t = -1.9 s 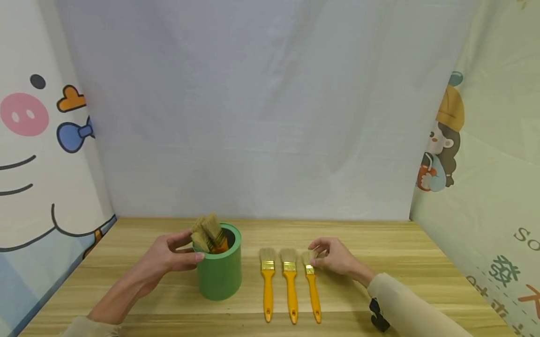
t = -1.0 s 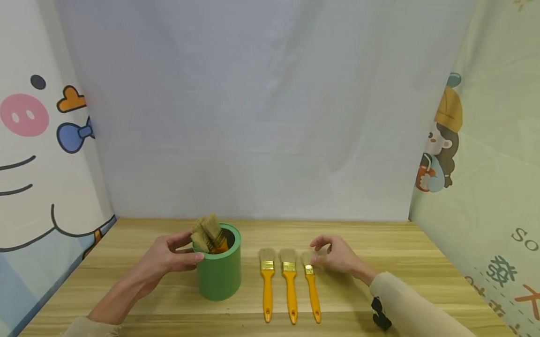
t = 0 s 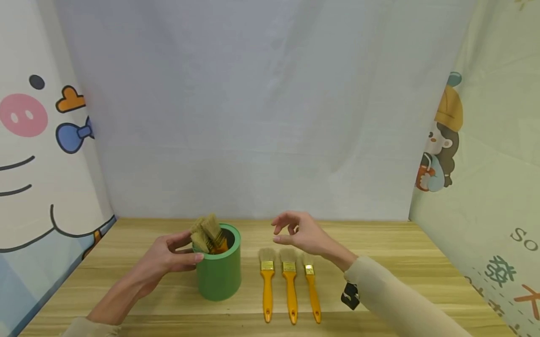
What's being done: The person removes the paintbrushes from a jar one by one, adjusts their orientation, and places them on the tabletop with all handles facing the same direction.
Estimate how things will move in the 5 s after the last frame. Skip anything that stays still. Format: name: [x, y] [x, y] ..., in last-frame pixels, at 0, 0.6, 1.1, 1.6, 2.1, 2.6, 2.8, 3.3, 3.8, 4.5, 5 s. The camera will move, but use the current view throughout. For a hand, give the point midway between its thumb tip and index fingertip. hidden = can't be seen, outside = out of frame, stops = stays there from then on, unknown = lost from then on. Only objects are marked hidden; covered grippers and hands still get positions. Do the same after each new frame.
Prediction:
wide yellow-handled paintbrush: [216, 233] [216, 233] [216, 233] [216, 233] [216, 233] [217, 235] [218, 236] [221, 236] [223, 235] [223, 231] [223, 220]
right hand: [270, 230] [242, 225] [226, 222] [216, 221] [214, 223] [218, 222] [219, 225] [221, 222] [223, 220] [223, 212] [223, 195]

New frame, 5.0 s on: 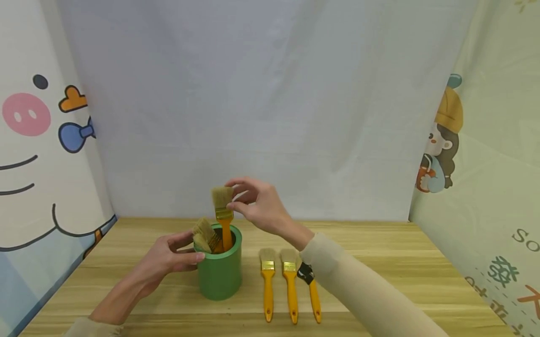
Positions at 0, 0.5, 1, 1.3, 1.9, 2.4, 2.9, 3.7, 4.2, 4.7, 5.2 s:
wide yellow-handled paintbrush: [224, 220] [226, 206] [237, 200] [253, 203] [282, 231] [296, 246] [314, 256] [334, 275] [334, 281] stops
right hand: [225, 195] [230, 178] [242, 172] [258, 177] [282, 203] [295, 217] [312, 225] [327, 240] [325, 248] [323, 252] [324, 253]

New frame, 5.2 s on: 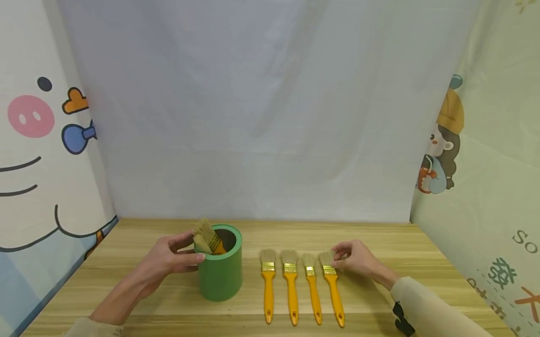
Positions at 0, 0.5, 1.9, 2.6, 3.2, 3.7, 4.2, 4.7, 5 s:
wide yellow-handled paintbrush: [332, 285] [337, 305] stops
wide yellow-handled paintbrush: [212, 239] [212, 239] [212, 239] [209, 235] [217, 236] [215, 237] [214, 237] [219, 232] [221, 227]
right hand: [324, 254] [321, 243] [219, 221] [206, 226] [214, 224] [215, 224] [211, 224] [218, 216] [220, 207]

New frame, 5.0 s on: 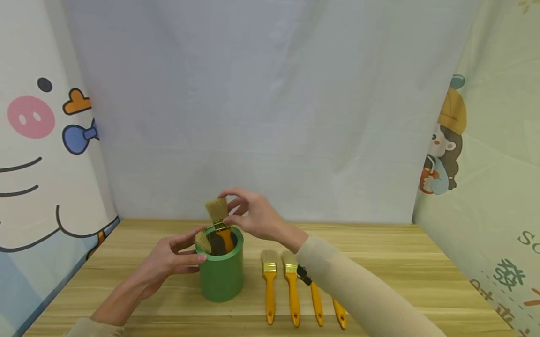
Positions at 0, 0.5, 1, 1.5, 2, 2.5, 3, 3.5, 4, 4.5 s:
wide yellow-handled paintbrush: [222, 228] [224, 218] [230, 199] [250, 206] [273, 237] [297, 251] [321, 260] [347, 272] [357, 281] [357, 286]
right hand: [221, 208] [222, 191] [231, 172] [251, 178] [272, 207] [294, 221] [318, 226] [340, 235] [345, 245] [345, 252]

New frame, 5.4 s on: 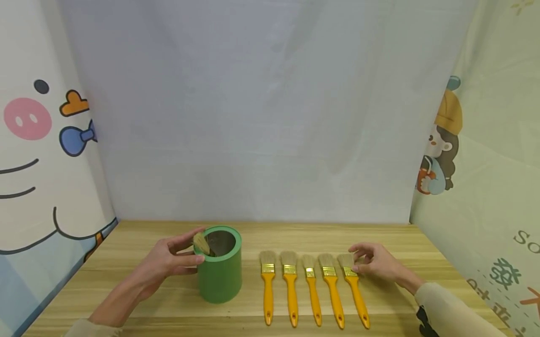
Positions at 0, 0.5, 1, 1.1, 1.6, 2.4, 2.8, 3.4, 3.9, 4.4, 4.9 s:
wide yellow-handled paintbrush: [354, 286] [347, 262] stops
narrow yellow-handled paintbrush: [202, 245] [202, 245] [202, 245] [202, 245] [202, 245] [202, 245] [201, 245] [206, 244] [213, 241] stops
right hand: [342, 255] [344, 250] [324, 249] [316, 249] [274, 238] [216, 231] [204, 237] [206, 242] [213, 233] [214, 231] [208, 232]

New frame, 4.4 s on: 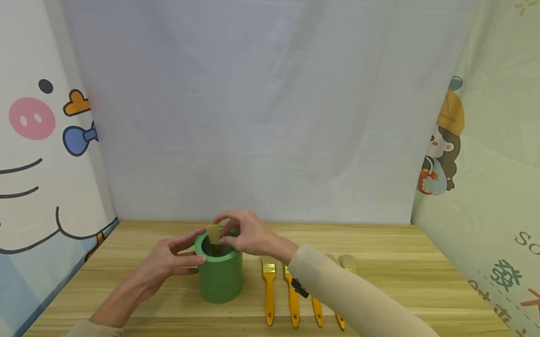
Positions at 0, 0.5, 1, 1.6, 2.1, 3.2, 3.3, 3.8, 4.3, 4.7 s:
narrow yellow-handled paintbrush: [215, 241] [212, 239] [217, 237] [225, 225] [235, 208] [300, 234] [304, 238] [331, 250] [364, 265] [375, 278]
right hand: [216, 231] [210, 231] [215, 222] [222, 199] [236, 180] [296, 206] [300, 209] [325, 219] [352, 230] [362, 240]

